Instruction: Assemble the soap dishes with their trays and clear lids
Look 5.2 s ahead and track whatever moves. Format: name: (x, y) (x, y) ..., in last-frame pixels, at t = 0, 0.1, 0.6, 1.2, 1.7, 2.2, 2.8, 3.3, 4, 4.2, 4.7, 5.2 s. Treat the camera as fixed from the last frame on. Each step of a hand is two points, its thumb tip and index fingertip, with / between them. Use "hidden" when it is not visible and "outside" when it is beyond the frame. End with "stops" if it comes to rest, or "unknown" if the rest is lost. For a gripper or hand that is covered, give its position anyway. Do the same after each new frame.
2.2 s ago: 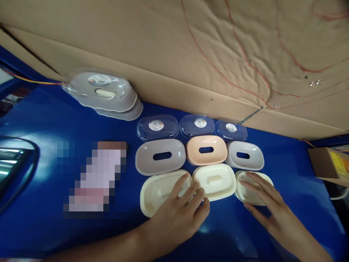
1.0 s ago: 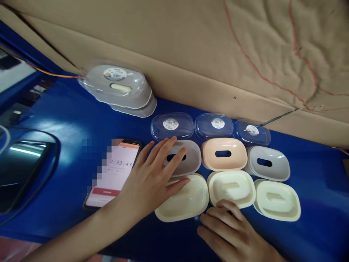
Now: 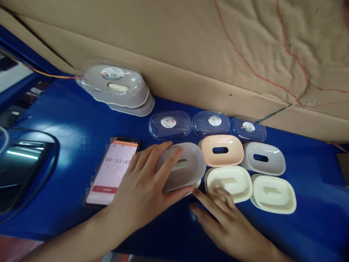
cream soap dish base: (187, 191) (187, 191) (177, 200) outside (145, 258) (131, 244) hidden hidden hidden hidden hidden hidden
gray slotted soap tray: (181, 167) (179, 163) (180, 156) (176, 156) (176, 156) (173, 189) (183, 172) (177, 171) (191, 191) (190, 187) (186, 188) (188, 190)
clear lid with sticker: (170, 124) (170, 124) (170, 124) (170, 124) (170, 124) (170, 124) (170, 124) (170, 124) (170, 135) (169, 131) (190, 183) (190, 186)
left hand: (187, 180)/(181, 151) (186, 179)/(179, 150) (186, 171)/(182, 148) outside/(159, 204) (113, 213)/(163, 192) (142, 185)/(165, 180) (167, 155)/(183, 156) (163, 157)/(180, 156) (170, 165)/(190, 168) (168, 163)/(186, 165) (165, 160)/(192, 166) (167, 179)/(196, 166)
right hand: (205, 215)/(192, 208) (204, 217)/(191, 211) (200, 222)/(188, 216) (194, 259)/(187, 259) (182, 178)/(170, 150) (179, 219)/(168, 173) (187, 192)/(179, 156) (176, 196)/(172, 155) (173, 149)/(166, 125) (172, 148)/(167, 120) (194, 209)/(194, 169) (193, 220)/(201, 173)

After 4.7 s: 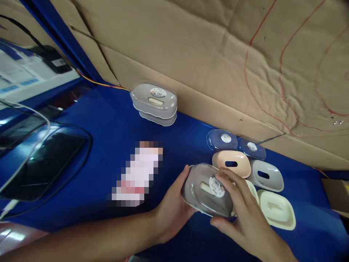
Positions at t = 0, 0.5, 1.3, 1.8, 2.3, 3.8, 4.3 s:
cream soap dish base: (252, 192) (252, 192) (245, 198) (242, 200) (242, 203) hidden hidden
gray slotted soap tray: (206, 192) (208, 193) (225, 189) (192, 142) (193, 133) stops
peach slotted soap tray: (232, 164) (232, 164) (232, 164) (232, 164) (232, 164) (220, 190) (217, 188)
clear lid with sticker: (209, 188) (211, 190) (227, 205) (194, 138) (194, 128) stops
left hand: (191, 165)/(212, 172) (202, 178)/(216, 173) (218, 228)/(216, 178) (189, 140)/(185, 141) (196, 136)/(188, 123) (206, 169)/(227, 180) (212, 180)/(219, 178)
right hand: (212, 212)/(216, 175) (211, 223)/(219, 179) (257, 222)/(237, 178) (235, 212)/(230, 196) (232, 223)/(227, 207) (229, 210)/(218, 201) (238, 191)/(233, 170)

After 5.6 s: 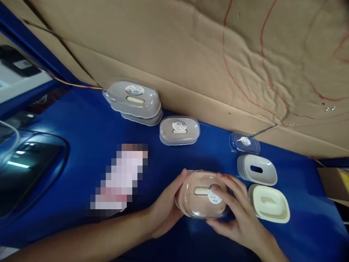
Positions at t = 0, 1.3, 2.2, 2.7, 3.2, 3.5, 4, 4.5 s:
cream soap dish base: (270, 204) (270, 204) (270, 204) (270, 204) (270, 204) (270, 204) (270, 204) (237, 194)
peach slotted soap tray: (201, 195) (202, 195) (202, 194) (201, 194) (215, 175) (219, 145) (215, 137) (215, 137)
clear lid with sticker: (204, 194) (205, 193) (204, 193) (203, 193) (218, 170) (222, 141) (217, 134) (217, 134)
left hand: (188, 168)/(208, 174) (189, 171)/(213, 176) (189, 169)/(214, 175) (198, 184)/(209, 179) (184, 163)/(207, 172) (189, 169)/(207, 182) (194, 176)/(206, 188) (200, 188)/(207, 185)
right hand: (210, 213)/(211, 189) (216, 224)/(213, 186) (213, 221)/(213, 187) (207, 219)/(210, 189) (223, 189)/(226, 171) (227, 157)/(225, 140) (247, 176)/(239, 162) (230, 216)/(217, 201)

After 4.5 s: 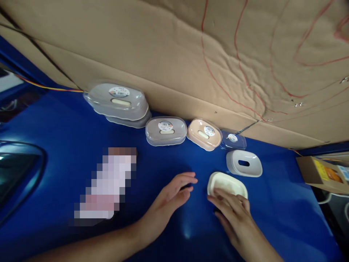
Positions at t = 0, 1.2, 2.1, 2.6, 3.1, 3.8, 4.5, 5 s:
cream soap dish base: (227, 188) (191, 179) hidden hidden hidden hidden hidden hidden
gray slotted soap tray: (244, 164) (228, 167) (191, 187) (189, 184) (188, 184) (188, 188) (206, 189) (244, 156)
clear lid with sticker: (233, 140) (233, 140) (233, 140) (230, 157) (202, 191) (198, 189) (210, 180) (248, 150)
left hand: (190, 184)/(197, 181) (178, 165)/(195, 169) (192, 190)/(197, 185) (189, 183)/(196, 184) (182, 172)/(202, 180) (187, 179)/(200, 182) (182, 170)/(204, 194) (193, 184)/(196, 188)
right hand: (221, 210)/(209, 196) (230, 184)/(228, 170) (228, 165)/(234, 146) (226, 165)/(234, 147) (204, 223)/(203, 185) (203, 222)/(206, 181) (221, 207)/(226, 178) (245, 164)/(263, 151)

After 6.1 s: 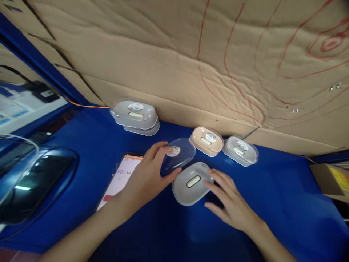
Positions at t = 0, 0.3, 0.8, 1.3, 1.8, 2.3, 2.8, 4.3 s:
cream soap dish base: hidden hidden hidden (197, 203) (189, 199) (172, 196) stops
gray slotted soap tray: (193, 183) (193, 189) (199, 190) (184, 169) (175, 164) stops
peach slotted soap tray: (206, 143) (206, 143) (206, 143) (206, 143) (206, 143) (207, 143) (196, 171) (219, 182)
clear lid with sticker: (178, 153) (180, 153) (172, 139) stops
clear lid with sticker: (208, 139) (208, 139) (208, 139) (208, 139) (208, 139) (209, 140) (198, 162) (205, 140)
left hand: (177, 167)/(173, 152) (174, 164)/(178, 152) (202, 204)/(199, 177) (180, 184)/(183, 171) (188, 195)/(194, 170) (183, 191)/(197, 171) (194, 185)/(185, 151) (206, 235)/(202, 171)
right hand: (209, 200)/(203, 184) (207, 204)/(196, 198) (209, 211)/(203, 201) (210, 209)/(204, 210) (207, 204)/(198, 200) (207, 153)/(211, 138) (213, 180)/(209, 158) (228, 202)/(213, 170)

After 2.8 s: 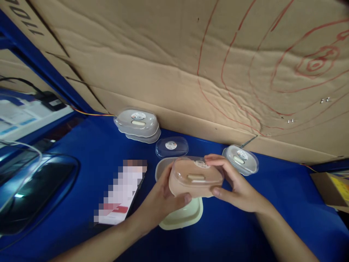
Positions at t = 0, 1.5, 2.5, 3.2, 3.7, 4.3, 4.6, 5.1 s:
cream soap dish base: hidden (208, 221) (227, 208) (238, 206) stops
peach slotted soap tray: (195, 180) (217, 192) (219, 172) stops
gray slotted soap tray: (240, 161) (240, 161) (239, 158) (231, 200) (222, 219) (217, 209) (230, 203) (240, 176)
clear lid with sticker: (197, 170) (204, 147) stops
clear lid with sticker: (242, 157) (242, 157) (241, 154) (240, 195) (237, 157) (234, 154) stops
left hand: (193, 194)/(185, 159) (205, 248)/(201, 179) (222, 234)/(219, 213) (224, 251)/(203, 170) (224, 261)/(212, 188) (218, 245)/(206, 181) (221, 249)/(211, 185) outside/(211, 192)
right hand: (212, 190)/(208, 166) (227, 212)/(212, 179) (239, 166)/(240, 144) (245, 229)/(227, 173) (235, 167)/(233, 147) (230, 260)/(204, 182) (245, 235)/(223, 184) (247, 193)/(232, 161)

